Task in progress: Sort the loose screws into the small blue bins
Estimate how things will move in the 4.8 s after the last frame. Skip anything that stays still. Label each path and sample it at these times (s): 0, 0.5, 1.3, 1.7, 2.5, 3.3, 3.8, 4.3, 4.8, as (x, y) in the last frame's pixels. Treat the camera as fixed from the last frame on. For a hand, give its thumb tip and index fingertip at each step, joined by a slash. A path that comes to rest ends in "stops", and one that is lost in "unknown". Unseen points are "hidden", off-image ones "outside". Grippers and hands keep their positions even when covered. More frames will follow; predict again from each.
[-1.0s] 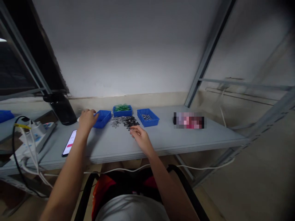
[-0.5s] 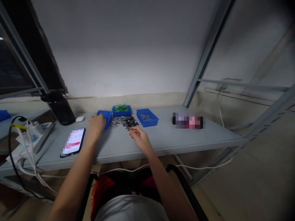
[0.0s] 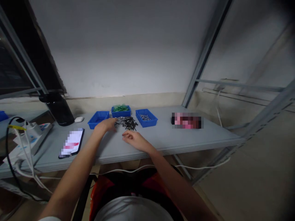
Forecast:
right hand: (124, 138)/(123, 137) (122, 135)/(122, 136) (123, 127)/(123, 129) (125, 124)/(126, 127) (127, 133)/(128, 133) (127, 127)/(128, 129) (126, 127)/(127, 129) (128, 123)/(129, 126) (125, 130)/(127, 133)

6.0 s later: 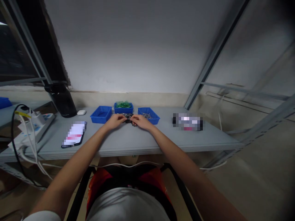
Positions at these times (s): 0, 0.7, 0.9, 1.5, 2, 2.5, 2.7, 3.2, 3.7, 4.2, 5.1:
left hand: (127, 119)/(126, 122) (125, 117)/(126, 119) (126, 117)/(127, 119) (126, 116)/(126, 118) (129, 123)/(129, 124) (125, 114)/(126, 115) (127, 116)/(127, 117) (125, 114)/(125, 116) (130, 122)/(132, 122) (125, 117)/(126, 117) (124, 116)/(122, 118)
right hand: (130, 119)/(131, 122) (130, 119)/(130, 122) (128, 123)/(128, 125) (129, 121)/(128, 123) (131, 116)/(129, 117) (130, 116)/(129, 118) (128, 121)/(128, 124) (131, 116)/(130, 118) (132, 120)/(129, 119) (132, 116)/(130, 115) (146, 112)/(144, 110)

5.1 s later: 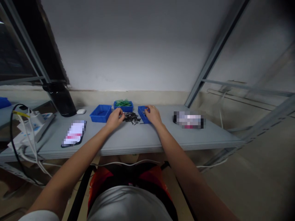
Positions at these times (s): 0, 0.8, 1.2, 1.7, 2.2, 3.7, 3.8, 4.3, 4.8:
left hand: (123, 114)/(122, 116) (118, 115)/(117, 118) (121, 118)/(122, 117) (114, 119)/(118, 118) (116, 116)/(119, 114) (127, 115)/(128, 117) (127, 115)/(128, 116) (125, 113)/(126, 114) (125, 113)/(126, 114)
right hand: (146, 110)/(144, 108) (147, 106)/(145, 105) (145, 107)/(143, 106) (140, 109)/(139, 110) (129, 126)/(131, 127) (132, 114)/(131, 117) (132, 114)/(131, 117) (131, 116)/(129, 119) (130, 117)/(128, 119)

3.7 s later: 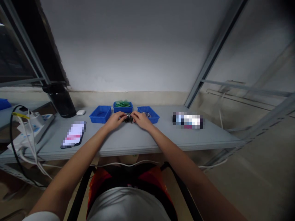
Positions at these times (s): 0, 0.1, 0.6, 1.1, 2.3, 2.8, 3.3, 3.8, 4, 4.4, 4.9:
right hand: (131, 115)/(131, 118) (132, 115)/(131, 118) (130, 117)/(129, 120) (129, 118)/(127, 120) (132, 115)/(131, 117) (131, 115)/(130, 117) (131, 115)/(130, 117) (132, 114)/(130, 115) (131, 114)/(130, 117) (127, 121)/(127, 124) (128, 120)/(128, 123)

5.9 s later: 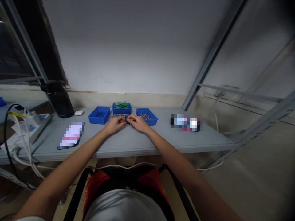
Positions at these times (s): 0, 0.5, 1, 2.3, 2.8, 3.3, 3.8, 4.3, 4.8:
left hand: (126, 122)/(125, 123) (124, 119)/(125, 121) (123, 118)/(124, 119) (117, 121)/(117, 122) (119, 119)/(119, 120) (123, 134)/(124, 135) stops
right hand: (127, 120)/(127, 122) (128, 119)/(129, 124) (127, 123)/(126, 127) (142, 109)/(141, 109) (132, 114)/(131, 116) (127, 133)/(125, 134) (127, 137)/(125, 137) (129, 134)/(127, 136) (128, 135)/(126, 139)

